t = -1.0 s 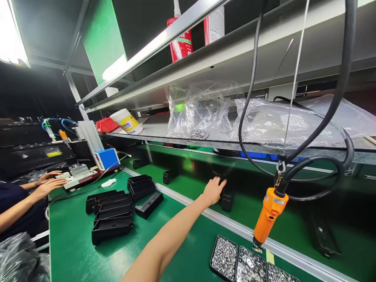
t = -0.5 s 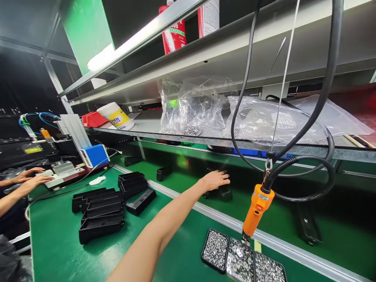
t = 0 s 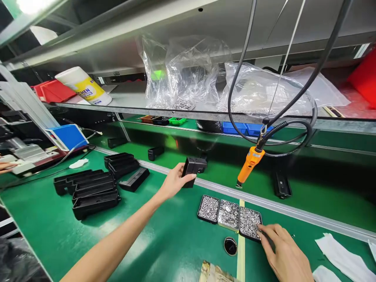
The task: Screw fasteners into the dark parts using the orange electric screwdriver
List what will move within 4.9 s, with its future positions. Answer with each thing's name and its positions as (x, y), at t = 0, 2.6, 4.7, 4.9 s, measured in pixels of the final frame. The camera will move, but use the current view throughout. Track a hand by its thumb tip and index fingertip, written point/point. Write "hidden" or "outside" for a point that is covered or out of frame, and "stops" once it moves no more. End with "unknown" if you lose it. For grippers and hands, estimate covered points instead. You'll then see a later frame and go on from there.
black plastic housing: (193, 169) (191, 206) outside outside
left hand: (195, 174)/(192, 168) (193, 216)/(192, 199) (229, 217)/(230, 216) (231, 215)/(233, 218)
right hand: (260, 233)/(258, 229) outside (286, 258)/(268, 256) (283, 259)/(267, 258)

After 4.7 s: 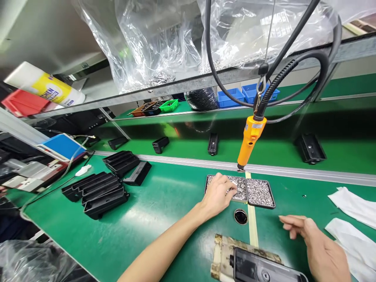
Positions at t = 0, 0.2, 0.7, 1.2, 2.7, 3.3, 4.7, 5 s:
orange electric screwdriver: (250, 141) (250, 141) (250, 141) (250, 141) (250, 141) (250, 141) (245, 193) (244, 191)
left hand: (237, 190)/(238, 189) (239, 188)/(242, 190) (242, 196)/(242, 203) (255, 279)/(260, 271) (216, 187)/(217, 188) (219, 186)/(219, 186) (233, 212)/(234, 215) (233, 212)/(233, 213)
right hand: (301, 219)/(281, 218) (297, 219)/(280, 220) (290, 217)/(276, 220) (286, 217)/(274, 222) (285, 218)/(274, 221) (248, 153)/(257, 138) (254, 171)/(243, 171) (254, 170)/(242, 171)

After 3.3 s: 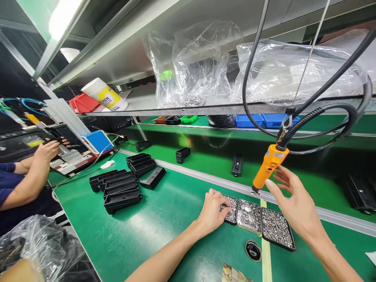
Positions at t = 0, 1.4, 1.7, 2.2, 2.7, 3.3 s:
orange electric screwdriver: (269, 167) (271, 226) (269, 224) (270, 228) (272, 229) (265, 230)
small metal screw: hidden (245, 246) (243, 244) (240, 244) (237, 240) (234, 239)
left hand: (230, 209)/(231, 209) (246, 243)/(247, 246) (246, 243)/(246, 243) (246, 247)/(245, 240) outside/(252, 273) outside
right hand: (268, 181)/(277, 167) (278, 203)/(265, 201) (277, 202)/(264, 200) (277, 202)/(265, 200) (267, 208)/(265, 210) (254, 217)/(256, 215)

